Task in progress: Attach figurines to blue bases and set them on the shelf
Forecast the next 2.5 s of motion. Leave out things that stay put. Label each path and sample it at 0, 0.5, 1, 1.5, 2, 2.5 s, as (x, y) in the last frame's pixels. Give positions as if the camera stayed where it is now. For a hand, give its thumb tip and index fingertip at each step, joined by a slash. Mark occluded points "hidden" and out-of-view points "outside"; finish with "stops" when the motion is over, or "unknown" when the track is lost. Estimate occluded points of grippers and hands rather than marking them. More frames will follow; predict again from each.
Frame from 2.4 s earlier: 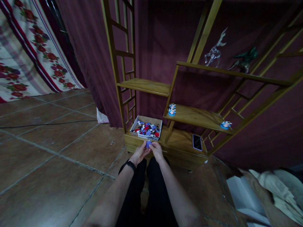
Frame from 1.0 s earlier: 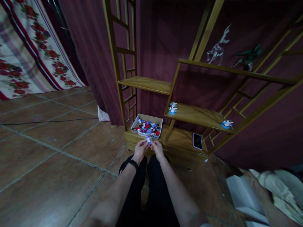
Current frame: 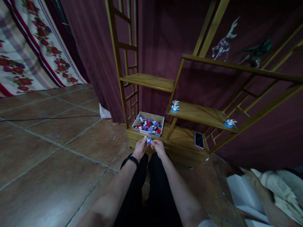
left hand: (147, 137)/(149, 140) (147, 137)/(148, 140) (147, 137)/(149, 140) (144, 136)/(148, 138) (150, 137)/(151, 138) (152, 142)/(152, 138)
right hand: (151, 141)/(151, 144) (151, 141)/(150, 144) (151, 140)/(151, 143) (151, 141)/(151, 142) (149, 142)/(150, 138) (153, 140)/(153, 137)

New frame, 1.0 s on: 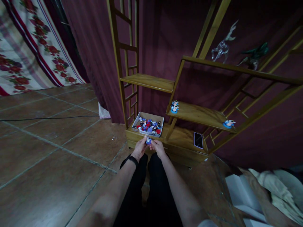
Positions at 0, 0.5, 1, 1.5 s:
left hand: (147, 137)/(149, 140) (144, 136)/(148, 138) (150, 137)/(151, 139) (152, 142)/(152, 139)
right hand: (151, 140)/(150, 144) (151, 141)/(151, 143) (149, 142)/(150, 139) (152, 140)/(153, 138)

